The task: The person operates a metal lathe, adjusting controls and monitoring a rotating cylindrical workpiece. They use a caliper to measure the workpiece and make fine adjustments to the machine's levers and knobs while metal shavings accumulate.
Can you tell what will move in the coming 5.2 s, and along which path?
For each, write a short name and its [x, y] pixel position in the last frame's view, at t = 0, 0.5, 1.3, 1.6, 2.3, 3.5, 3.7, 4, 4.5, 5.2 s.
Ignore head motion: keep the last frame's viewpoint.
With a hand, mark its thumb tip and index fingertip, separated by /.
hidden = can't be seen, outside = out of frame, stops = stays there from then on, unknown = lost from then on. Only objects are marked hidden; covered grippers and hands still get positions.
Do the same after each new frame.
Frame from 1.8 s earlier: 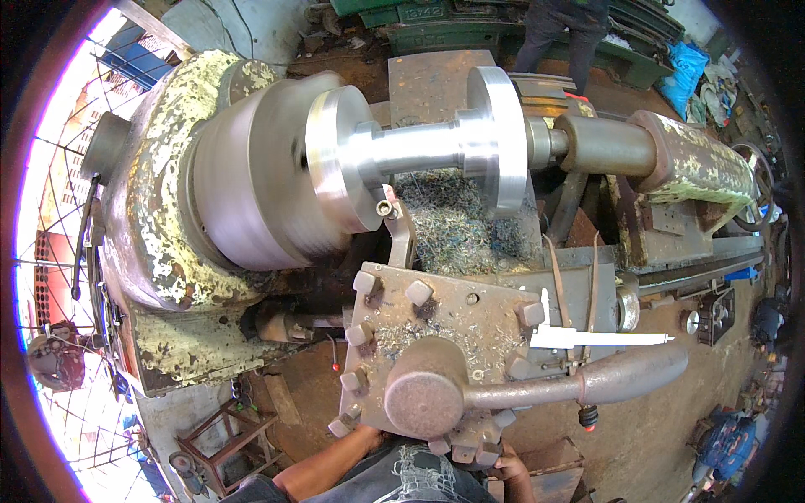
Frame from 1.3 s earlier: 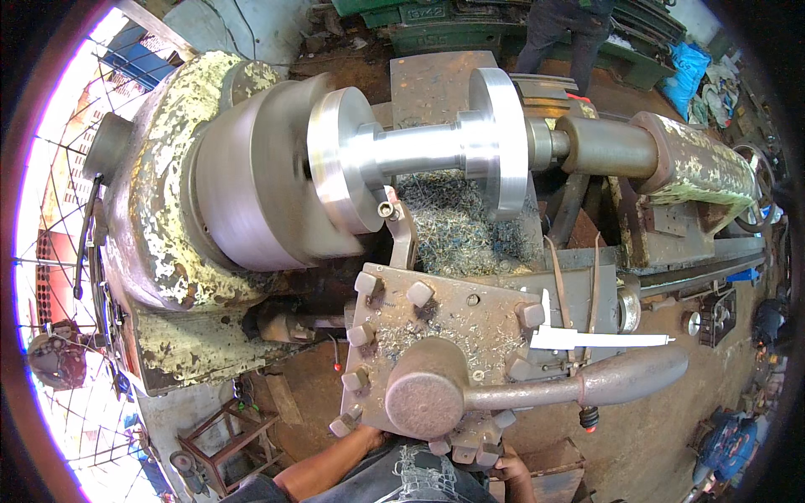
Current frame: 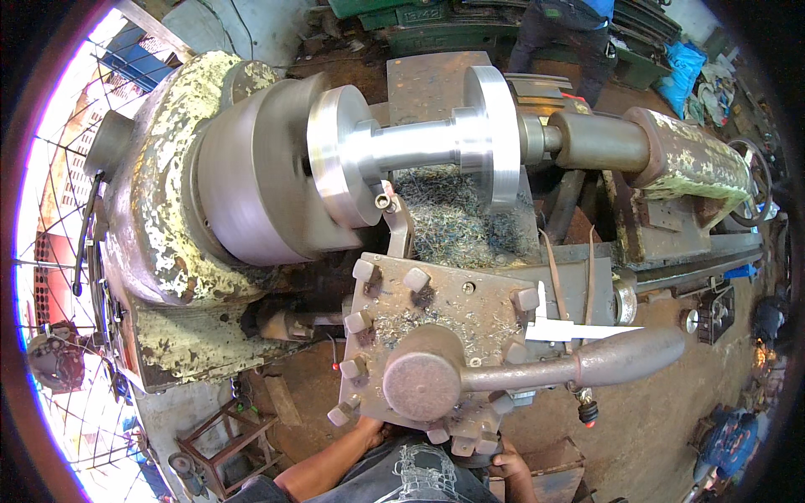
cross-slide handwheel with round dial: [478, 455] [480, 451] [486, 452] [485, 453] [484, 455] [464, 438] [468, 436] stops
left hand: [388, 401]/[390, 402] [386, 402]/[388, 403] [391, 398]/[394, 401] [391, 399]/[395, 403] [389, 403]/[392, 409] [457, 444]/[449, 415] [459, 439]/[452, 414] [470, 447]/[452, 416] [481, 455]/[449, 431] [493, 450]/[441, 436]
right hand: [495, 460]/[477, 432] [465, 466]/[491, 429] [468, 464]/[495, 431] [466, 464]/[495, 432] [466, 467]/[494, 434] [523, 365]/[526, 367] [523, 354]/[521, 361] [533, 353]/[529, 366] [716, 344]/[704, 330] [682, 102]/[681, 96]

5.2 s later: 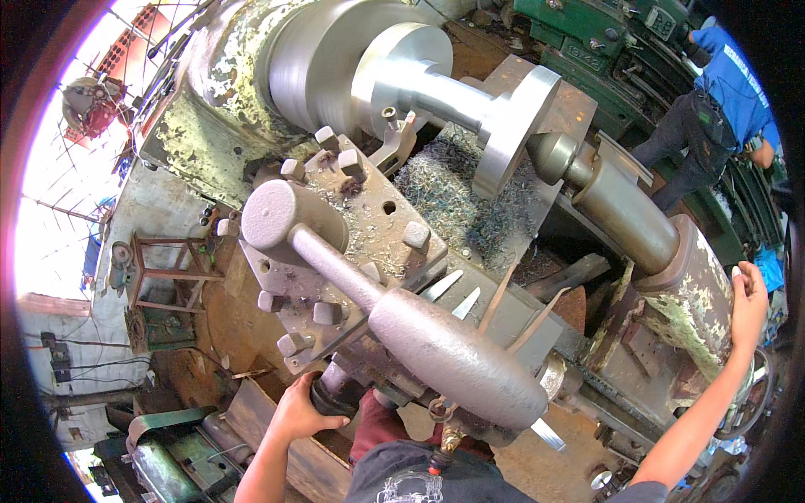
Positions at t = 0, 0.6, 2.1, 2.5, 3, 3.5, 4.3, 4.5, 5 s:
left hand: [344, 421]/[317, 375] [349, 418]/[309, 375] [354, 418]/[307, 388] [354, 421]/[311, 394] [337, 419]/[302, 378] [335, 420]/[323, 377] [345, 420]/[305, 374] stops

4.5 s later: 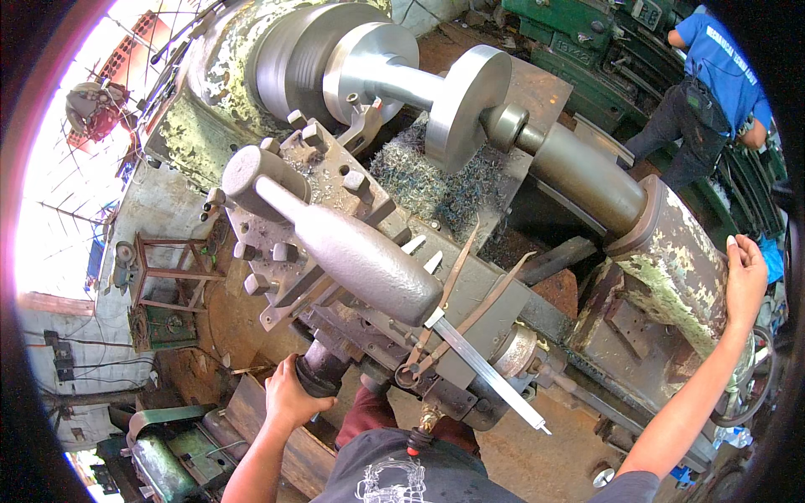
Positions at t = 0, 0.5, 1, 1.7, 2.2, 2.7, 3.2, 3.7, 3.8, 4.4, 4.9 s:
left hand: [331, 402]/[291, 355] [333, 397]/[290, 359] [313, 399]/[295, 362] [321, 401]/[300, 356] [328, 401]/[293, 356] [331, 399]/[290, 356] [333, 393]/[287, 359] [328, 401]/[285, 359] [317, 401]/[286, 357] [311, 400]/[307, 358] [321, 401]/[299, 356]

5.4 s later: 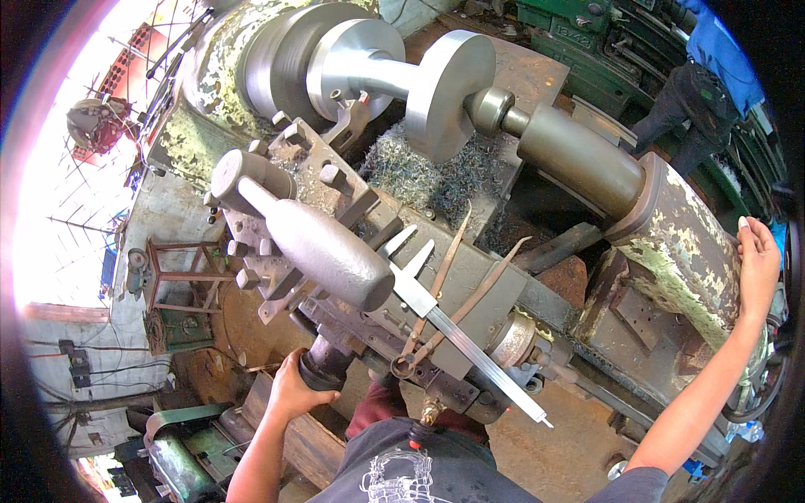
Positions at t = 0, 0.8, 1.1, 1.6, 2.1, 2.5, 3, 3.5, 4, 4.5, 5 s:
left hand: [334, 395]/[300, 350] [340, 394]/[294, 358] [342, 391]/[293, 357] [325, 392]/[293, 353] [323, 392]/[312, 349] [332, 394]/[307, 349] [337, 392]/[301, 349] [339, 389]/[298, 350] [341, 385]/[297, 353] [314, 393]/[305, 352] [325, 394]/[309, 350]

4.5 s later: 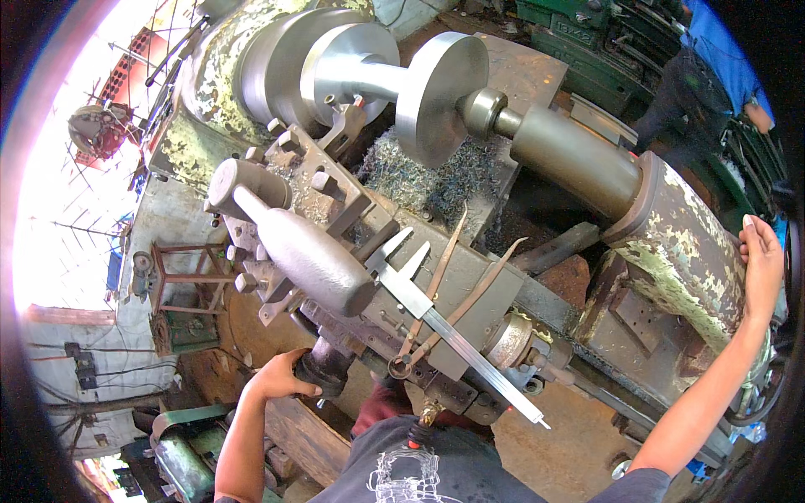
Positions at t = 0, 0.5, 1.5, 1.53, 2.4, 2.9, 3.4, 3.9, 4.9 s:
left hand: [316, 393]/[308, 353] [327, 395]/[312, 351] [340, 392]/[300, 352] [340, 392]/[300, 352] [343, 389]/[297, 356] [319, 396]/[315, 354] [329, 395]/[306, 353] [337, 395]/[301, 353] [340, 391]/[294, 357]

